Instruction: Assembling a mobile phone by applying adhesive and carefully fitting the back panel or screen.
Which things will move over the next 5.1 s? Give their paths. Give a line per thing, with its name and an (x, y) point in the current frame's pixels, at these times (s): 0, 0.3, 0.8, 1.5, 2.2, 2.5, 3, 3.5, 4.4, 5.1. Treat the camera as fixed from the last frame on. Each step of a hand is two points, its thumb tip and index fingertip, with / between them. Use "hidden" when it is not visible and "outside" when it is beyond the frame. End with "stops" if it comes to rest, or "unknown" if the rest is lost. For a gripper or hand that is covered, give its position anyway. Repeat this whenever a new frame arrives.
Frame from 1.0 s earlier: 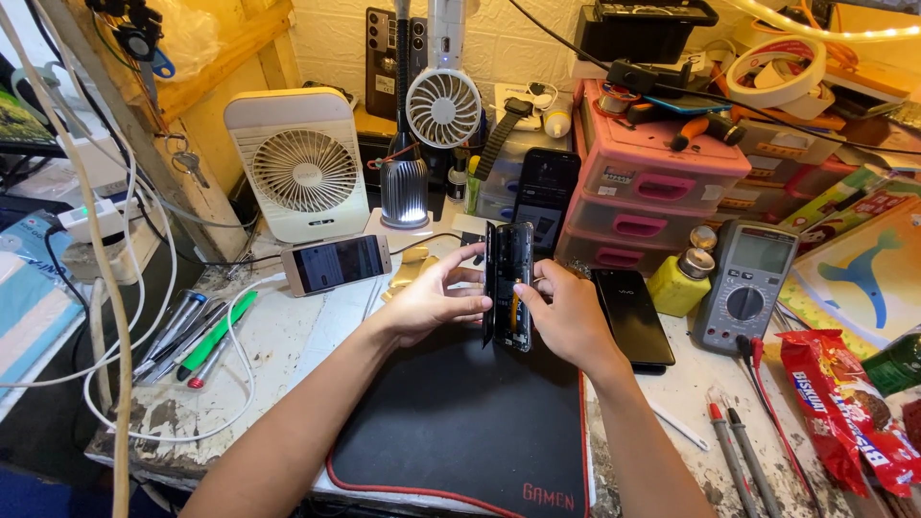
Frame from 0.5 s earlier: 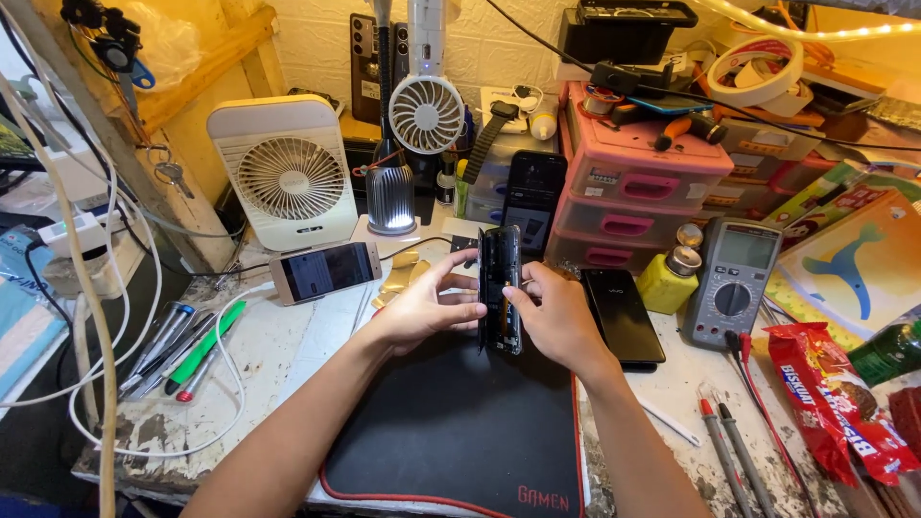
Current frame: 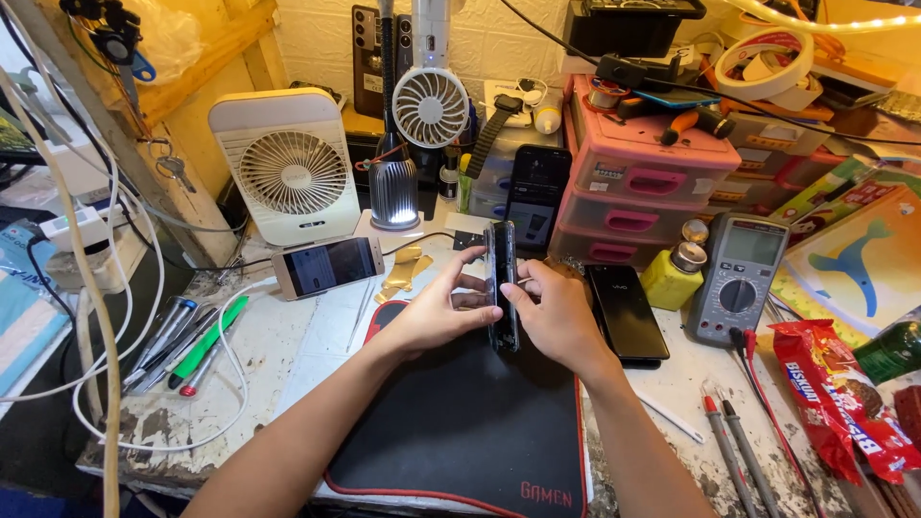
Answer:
dark smartphone body: (507, 285) (508, 285) (513, 285) (511, 286) (503, 287) (504, 290) (502, 272) (501, 262) (494, 300) (480, 318)
cracked dark phone back panel: (491, 285) (491, 285) (483, 283) (486, 284) (492, 287) (495, 290) (502, 272) (501, 262) (494, 300) (480, 318)
left hand: (500, 316)/(481, 249) (500, 315)/(479, 248) (488, 311)/(473, 250) (493, 311)/(481, 255) (504, 318)/(484, 256) (509, 323)/(488, 257) (472, 273)/(475, 256) (474, 271)/(483, 258) (489, 279)/(495, 289) (486, 283)/(483, 305)
right hand: (509, 282)/(510, 279) (513, 282)/(513, 280) (518, 283)/(517, 281) (513, 284)/(514, 282) (508, 283)/(508, 287) (503, 282)/(510, 292) (517, 270)/(516, 276) (517, 261)/(511, 269) (516, 258)/(510, 250) (513, 263)/(507, 261)

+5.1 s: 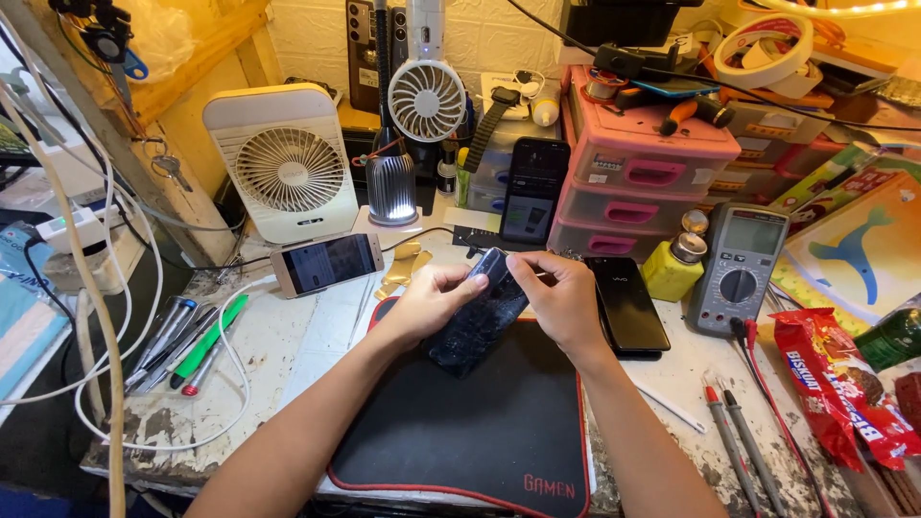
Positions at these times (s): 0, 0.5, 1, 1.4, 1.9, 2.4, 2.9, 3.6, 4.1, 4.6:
dark smartphone body: (479, 312) (476, 305) (473, 301) (474, 292) (469, 265) (487, 243) (470, 282) (465, 362) (470, 384) (478, 351)
cracked dark phone back panel: (479, 312) (476, 305) (473, 301) (474, 292) (469, 265) (487, 243) (470, 282) (465, 362) (470, 384) (478, 351)
left hand: (485, 277)/(482, 299) (478, 264)/(478, 288) (468, 260)/(472, 277) (463, 254)/(474, 265) (451, 252)/(468, 254) (462, 291)/(479, 276) (459, 277)/(475, 269) (465, 341)/(460, 333) (454, 366)/(435, 373) (510, 408)/(505, 409)
right hand: (511, 256)/(506, 254) (499, 268)/(497, 244) (476, 294)/(500, 235) (483, 287)/(481, 290) (469, 311)/(470, 332) (484, 289)/(483, 308) (481, 358)/(482, 356) (505, 349)/(503, 322) (498, 352)/(488, 323) (492, 333)/(492, 323)

